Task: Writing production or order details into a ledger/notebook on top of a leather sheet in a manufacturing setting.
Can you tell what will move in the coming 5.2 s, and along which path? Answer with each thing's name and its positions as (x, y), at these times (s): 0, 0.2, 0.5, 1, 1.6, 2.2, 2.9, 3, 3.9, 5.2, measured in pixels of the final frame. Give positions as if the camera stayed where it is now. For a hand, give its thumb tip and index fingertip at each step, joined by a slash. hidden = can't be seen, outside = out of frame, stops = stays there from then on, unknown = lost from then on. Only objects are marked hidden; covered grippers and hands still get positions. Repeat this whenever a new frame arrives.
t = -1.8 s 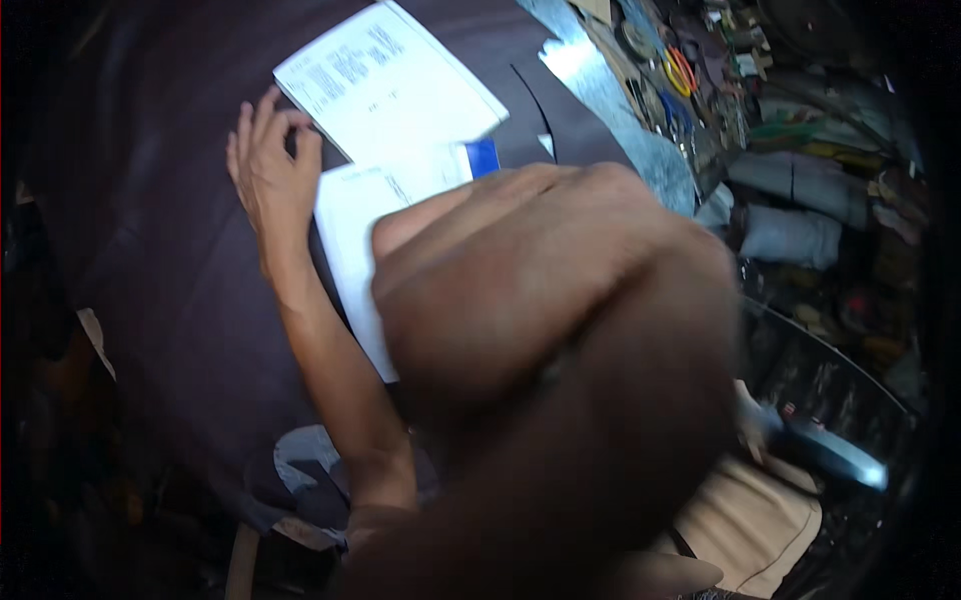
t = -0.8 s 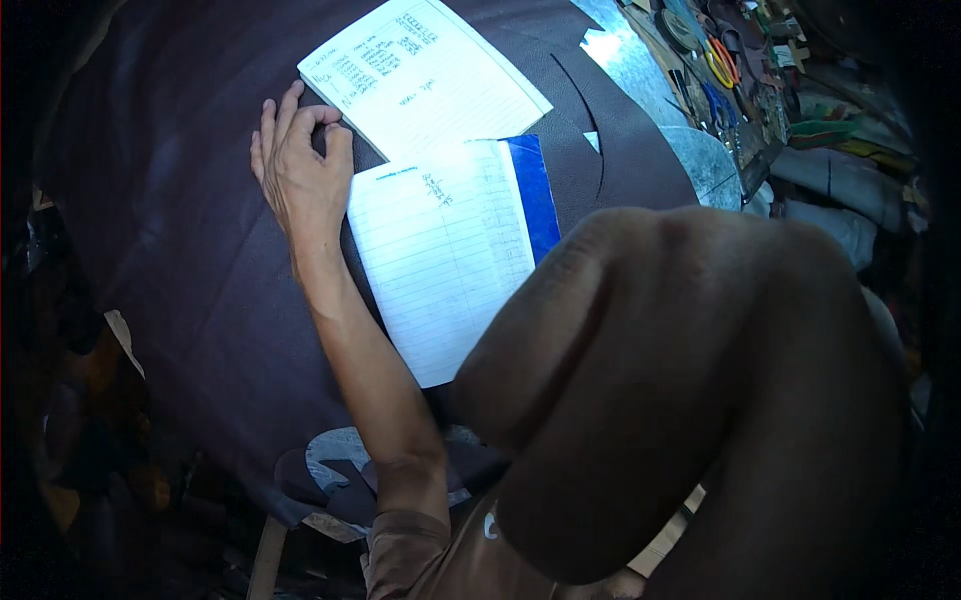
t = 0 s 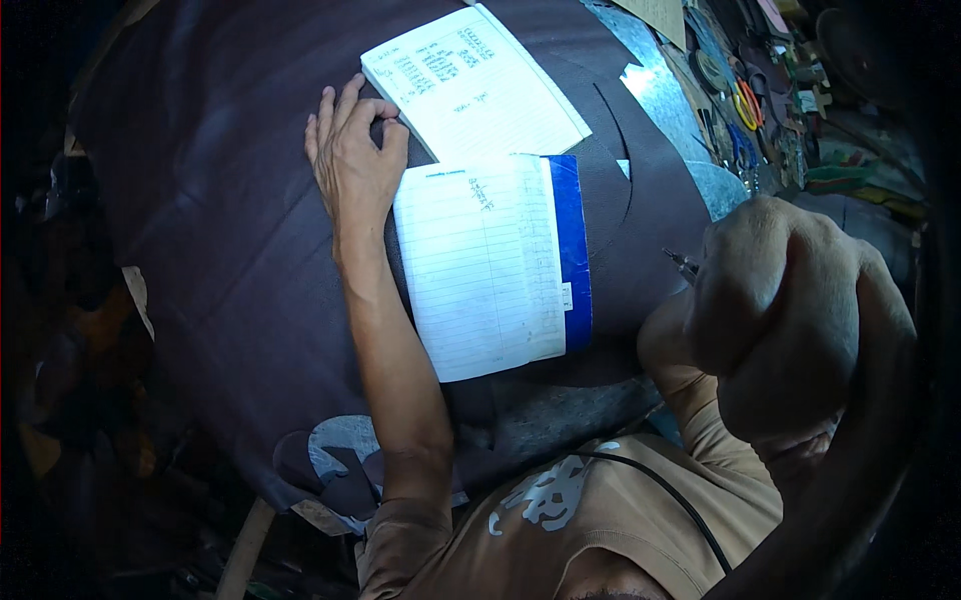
ballpoint pen with black cap: (688, 267) (679, 264) (659, 155) (630, 71) (602, 69) (571, 58) (596, 93) (601, 93) (595, 90) (578, 72)
left hand: (390, 121)/(388, 113) (389, 121)/(388, 115) (397, 113)/(393, 108) (391, 117)/(386, 110) (406, 127)/(391, 133) (396, 104)/(385, 85) (429, 123)/(412, 98) (425, 128)/(406, 103) (434, 125)/(422, 106) (411, 124)/(414, 102)
right hand: (840, 166)/(760, 98) (840, 144)/(765, 83) (800, 66)/(708, 21) (646, 35)/(593, 42) (635, 39)/(565, 56) (536, 36)/(513, 27) (532, 82)/(528, 80) (541, 80)/(537, 80) (539, 69)/(532, 60) (516, 71)/(507, 68)

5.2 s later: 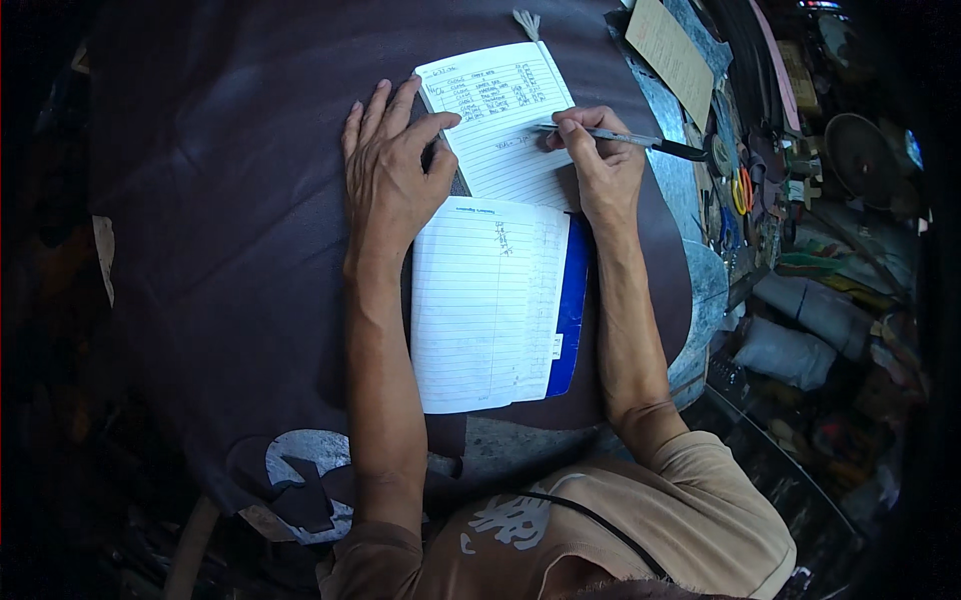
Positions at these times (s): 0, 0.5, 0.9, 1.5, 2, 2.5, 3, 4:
ballpoint pen with black cap: (619, 138) (600, 172) (598, 181) (583, 181) (579, 178) (577, 179) (579, 181) (585, 184)
left hand: (442, 141)/(450, 118) (461, 146)/(449, 118) stops
right hand: (562, 120)/(552, 114) (539, 156)/(532, 153) (543, 162)/(537, 157) (523, 165)/(518, 162) (519, 163)/(513, 161) (515, 164)/(514, 161) stops

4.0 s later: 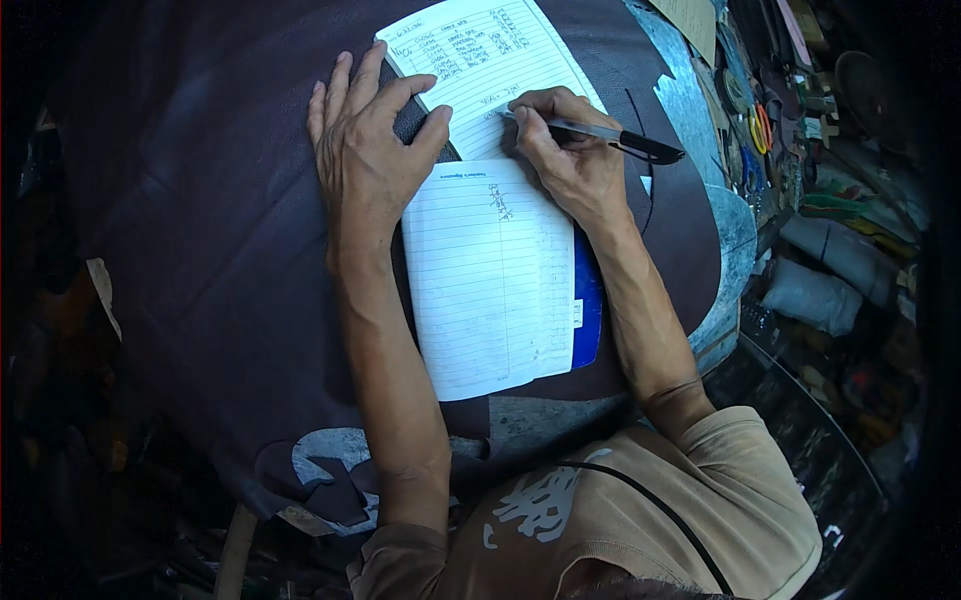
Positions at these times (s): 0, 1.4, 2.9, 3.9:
ballpoint pen with black cap: (592, 132) (645, 116) (637, 119) (651, 126)
right hand: (515, 116)/(517, 114) (606, 77)/(600, 58) (579, 86)/(572, 73) (608, 77)/(601, 80)

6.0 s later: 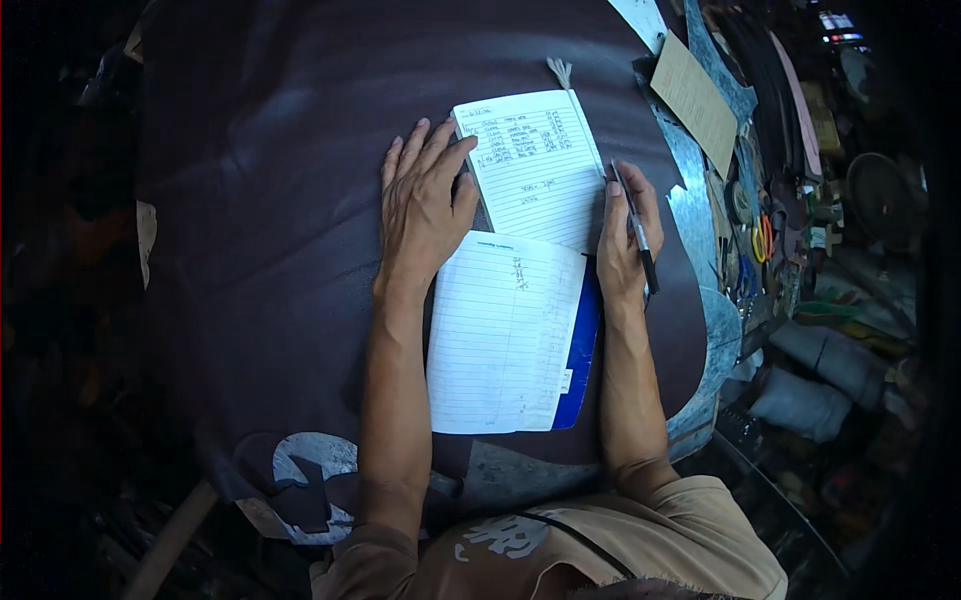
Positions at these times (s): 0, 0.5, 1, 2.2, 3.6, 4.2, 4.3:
ballpoint pen with black cap: (635, 225) (647, 226) (635, 218) (621, 200) (632, 185) (653, 194) (652, 195)
left hand: (468, 173)/(466, 138) (455, 168)/(466, 136) (455, 172)/(465, 172) (457, 172)/(464, 145) (490, 189)/(477, 147) (459, 173)/(469, 145) (458, 172)/(470, 144)
right hand: (615, 186)/(619, 167) (626, 186)/(626, 167) (615, 191)/(607, 180) (598, 187)/(597, 170) (622, 155)/(633, 140) (642, 156)/(641, 140) (642, 157)/(641, 141)

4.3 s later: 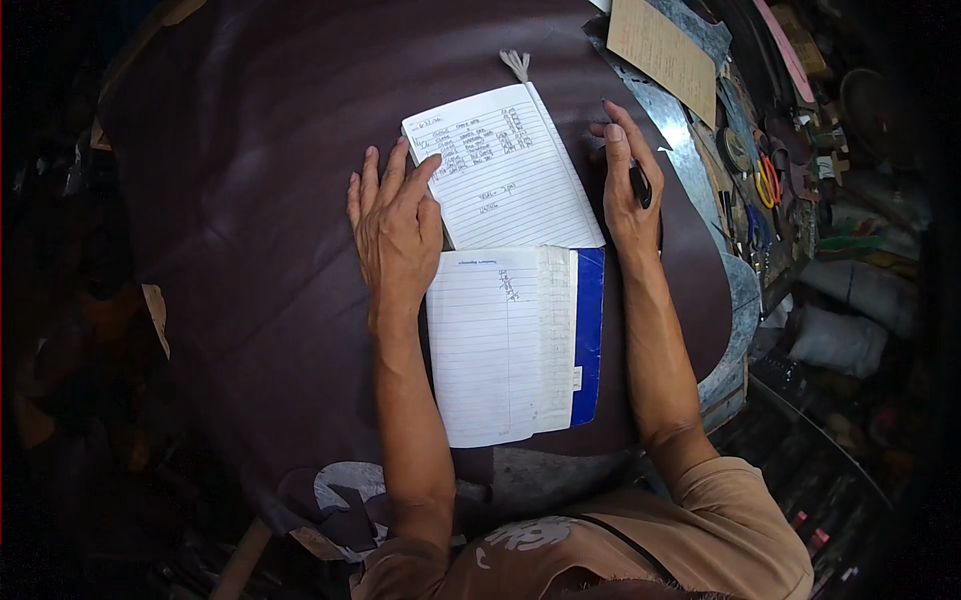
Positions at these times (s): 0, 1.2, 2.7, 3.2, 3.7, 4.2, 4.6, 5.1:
left hand: (423, 190)/(430, 158) (416, 181)/(400, 147) (447, 190)/(437, 167) (442, 186)/(435, 166) (440, 187)/(435, 166) (420, 195)/(433, 166) stops
right hand: (610, 127)/(608, 109) (607, 129)/(607, 117) (606, 133)/(602, 113) (603, 133)/(600, 113) (602, 133)/(600, 113) (599, 137)/(592, 118) (586, 143)/(577, 120) (581, 142)/(575, 120)

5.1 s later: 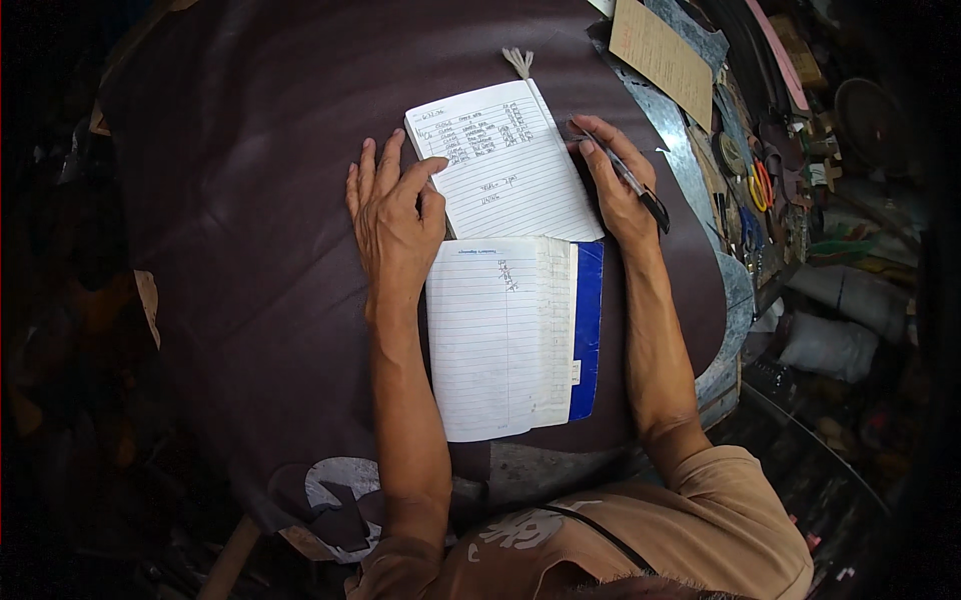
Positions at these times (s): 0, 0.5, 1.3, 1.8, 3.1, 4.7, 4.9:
ballpoint pen with black cap: (625, 172) (623, 173) (653, 162) (615, 297) (599, 304) (592, 304) (590, 304)
right hand: (582, 142)/(577, 121) (583, 143)/(578, 121) (614, 128)/(608, 109) (557, 290)/(550, 285) (538, 299)/(534, 291) (533, 298)/(530, 284) (532, 296)/(529, 282)

